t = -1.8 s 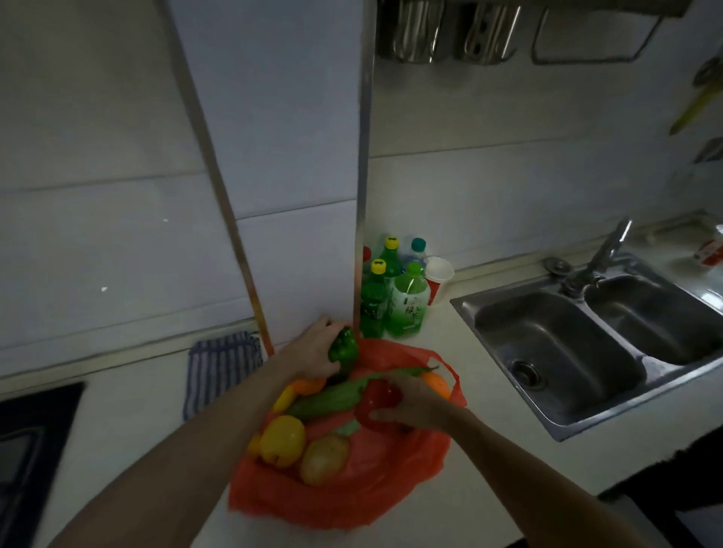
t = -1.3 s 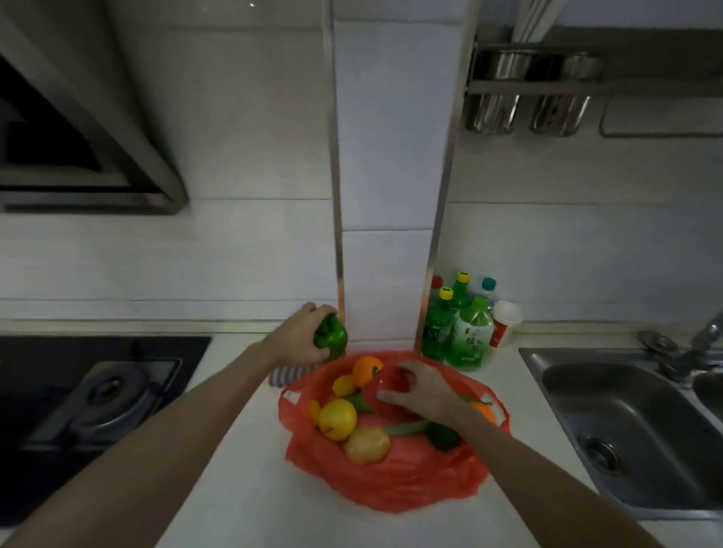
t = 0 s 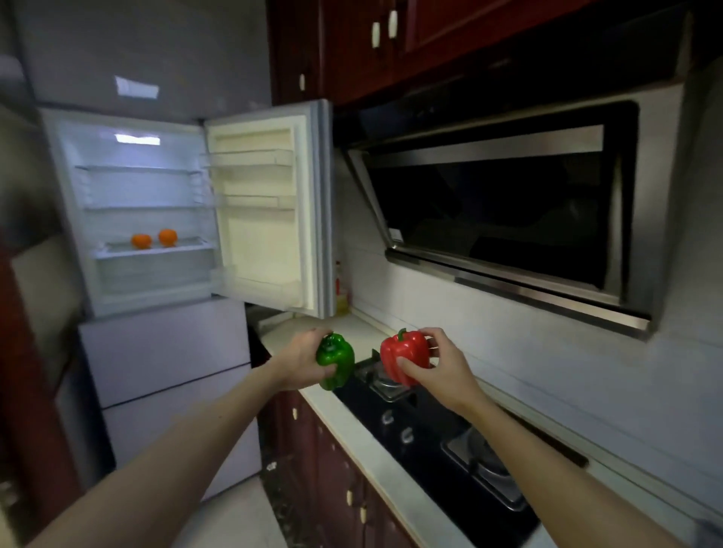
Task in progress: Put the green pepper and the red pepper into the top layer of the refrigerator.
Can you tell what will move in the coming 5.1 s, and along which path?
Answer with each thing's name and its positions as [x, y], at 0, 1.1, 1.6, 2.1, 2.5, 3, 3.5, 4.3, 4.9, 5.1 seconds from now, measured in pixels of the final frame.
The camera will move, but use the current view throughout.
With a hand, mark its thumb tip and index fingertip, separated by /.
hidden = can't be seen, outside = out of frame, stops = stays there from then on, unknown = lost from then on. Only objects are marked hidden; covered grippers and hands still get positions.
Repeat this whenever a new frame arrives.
green bell pepper: [334, 360] [139, 314] [126, 297] [121, 272] [112, 255] [109, 247] [111, 220] [115, 183] [113, 158] [113, 154]
red bell pepper: [404, 357] [202, 280] [186, 269] [179, 251] [168, 239] [163, 230] [159, 206] [151, 176] [142, 156] [138, 157]
left hand: [339, 368]/[331, 332] [142, 313]/[129, 294] [134, 295]/[117, 278] [125, 270]/[111, 254] [115, 252]/[103, 236] [112, 244]/[101, 230] [115, 217]/[104, 204] [116, 176]/[105, 168] [113, 152]/[104, 146] [115, 148]/[106, 142]
right hand: [397, 366]/[412, 334] [195, 283]/[205, 264] [180, 271]/[189, 253] [173, 252]/[183, 237] [163, 239]/[172, 225] [157, 231]/[167, 218] [154, 207]/[163, 195] [143, 174]/[157, 163] [131, 153]/[148, 146] [127, 154]/[144, 147]

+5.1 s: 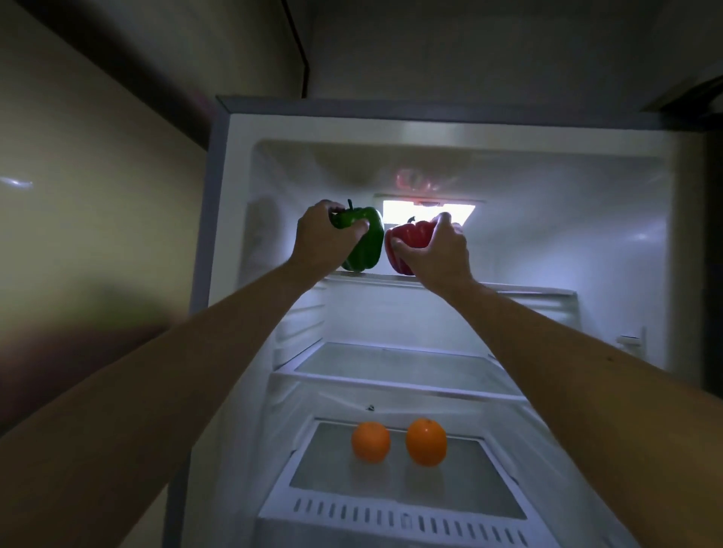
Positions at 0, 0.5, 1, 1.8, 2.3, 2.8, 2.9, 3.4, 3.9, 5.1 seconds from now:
left hand: [365, 222]/[352, 209] [371, 229]/[360, 231] [377, 228]/[355, 228] [379, 237]/[350, 211] [368, 266]/[332, 223] [318, 383]/[280, 311] [308, 422]/[271, 339] outside/[250, 497] unknown
right hand: [389, 240]/[429, 223] [392, 239]/[420, 231] [394, 245]/[423, 239] [411, 246]/[456, 217] [419, 274]/[460, 235] [404, 395]/[441, 317] [402, 433]/[435, 348] outside/[447, 502] unknown

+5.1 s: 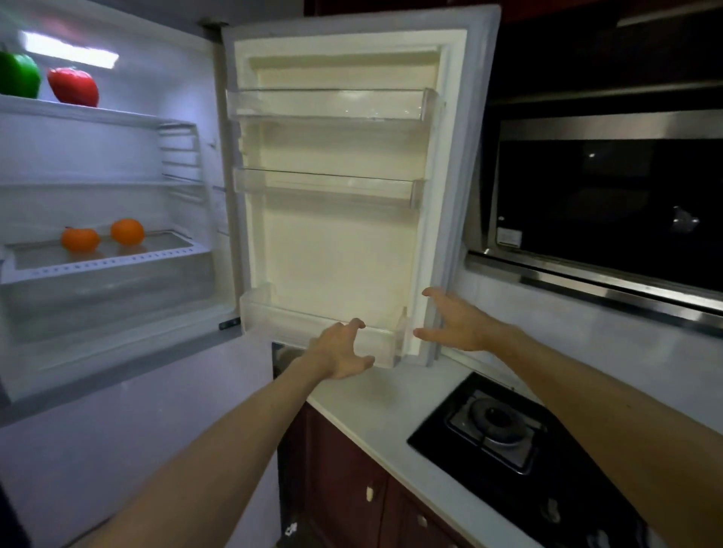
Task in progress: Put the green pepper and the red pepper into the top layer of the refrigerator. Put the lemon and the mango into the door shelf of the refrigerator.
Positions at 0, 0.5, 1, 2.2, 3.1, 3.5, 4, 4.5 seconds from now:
left hand: [374, 358]/[361, 326] [504, 403]/[487, 361] outside outside outside outside outside outside
right hand: [412, 333]/[423, 291] [571, 416]/[578, 366] outside unknown

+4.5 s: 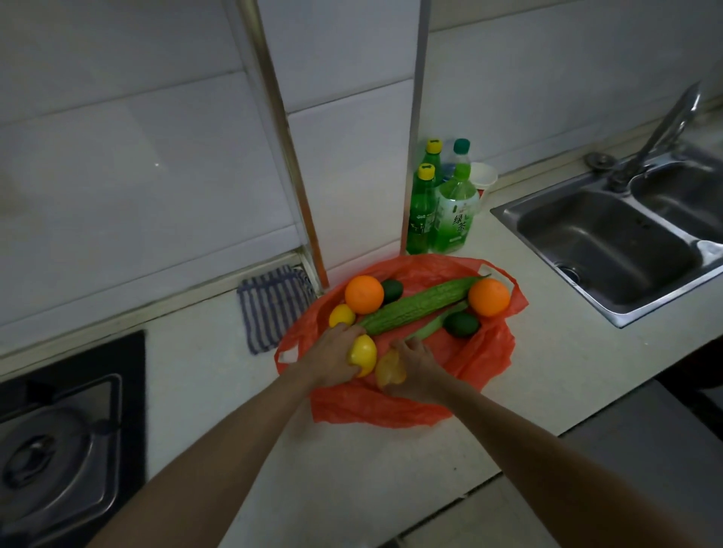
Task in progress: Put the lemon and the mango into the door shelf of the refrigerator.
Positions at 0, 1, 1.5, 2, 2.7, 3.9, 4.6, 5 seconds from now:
large yellow lemon: [360, 355] [178, 319] outside outside hidden hidden hidden hidden
yellow-brown mango: [392, 368] [265, 310] outside outside hidden hidden hidden hidden
left hand: [359, 367]/[362, 328] [181, 339]/[159, 293] outside outside unknown
right hand: [381, 391]/[392, 342] [256, 345]/[270, 273] outside/[13, 344] outside unknown

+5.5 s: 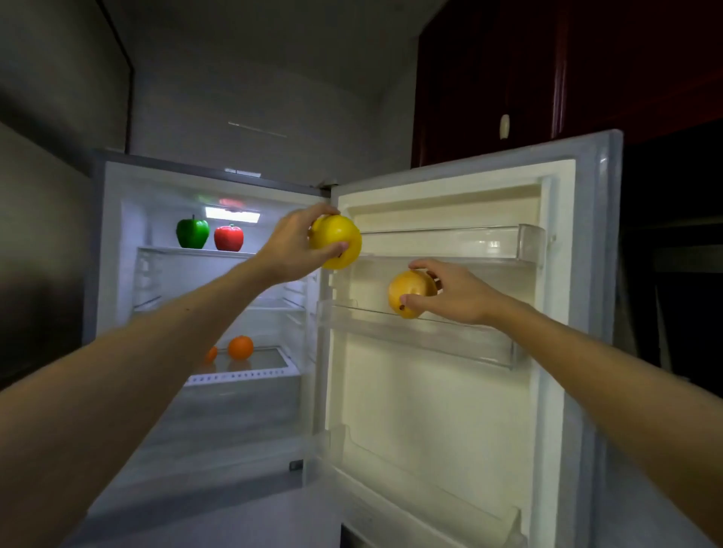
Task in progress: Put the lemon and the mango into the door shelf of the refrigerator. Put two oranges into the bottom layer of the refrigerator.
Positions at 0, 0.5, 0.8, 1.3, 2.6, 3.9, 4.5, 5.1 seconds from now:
large yellow lemon: [336, 242] [367, 205] [385, 211] [385, 230] [390, 236] hidden hidden hidden
yellow-brown mango: [412, 293] [411, 296] [418, 307] [417, 318] [410, 320] hidden hidden hidden
left hand: [347, 247]/[336, 213] [378, 209]/[367, 184] [394, 213]/[387, 189] [394, 225]/[391, 209] [373, 238]/[360, 205] unknown
right hand: [401, 298]/[406, 265] [402, 293]/[415, 279] [406, 305]/[427, 289] [403, 306]/[422, 306] [408, 295]/[423, 285] unknown

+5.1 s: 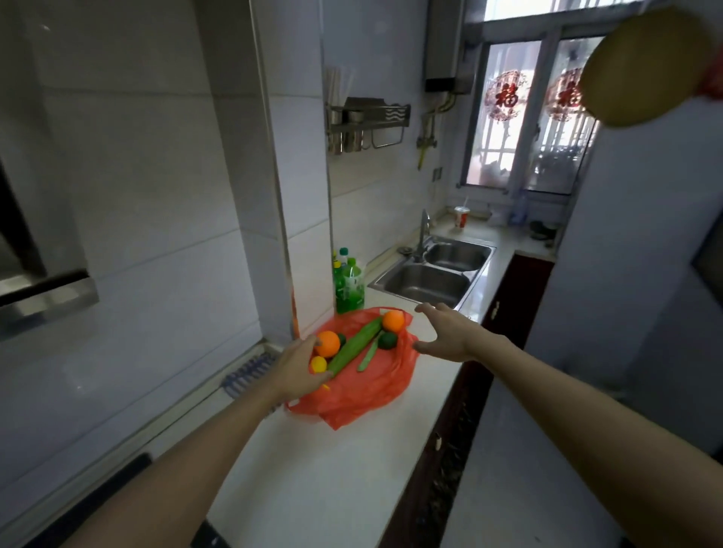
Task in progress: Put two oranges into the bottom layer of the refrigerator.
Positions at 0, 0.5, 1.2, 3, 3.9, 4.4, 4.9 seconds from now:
orange: [327, 343] [327, 343] [327, 343] [329, 343] [347, 322] [300, 378] outside
orange: [393, 321] [393, 321] [393, 321] [390, 316] [389, 292] [342, 303] [289, 377]
left hand: [333, 376]/[319, 351] [350, 362]/[339, 336] [342, 354]/[326, 342] [339, 349]/[328, 330] [366, 324]/[338, 311] [328, 375]/[288, 361] outside
right hand: [410, 346]/[415, 309] [422, 342]/[426, 309] [424, 319]/[419, 297] [389, 324]/[383, 306] [388, 297]/[378, 283] [347, 313]/[322, 297] [299, 393]/[253, 367]

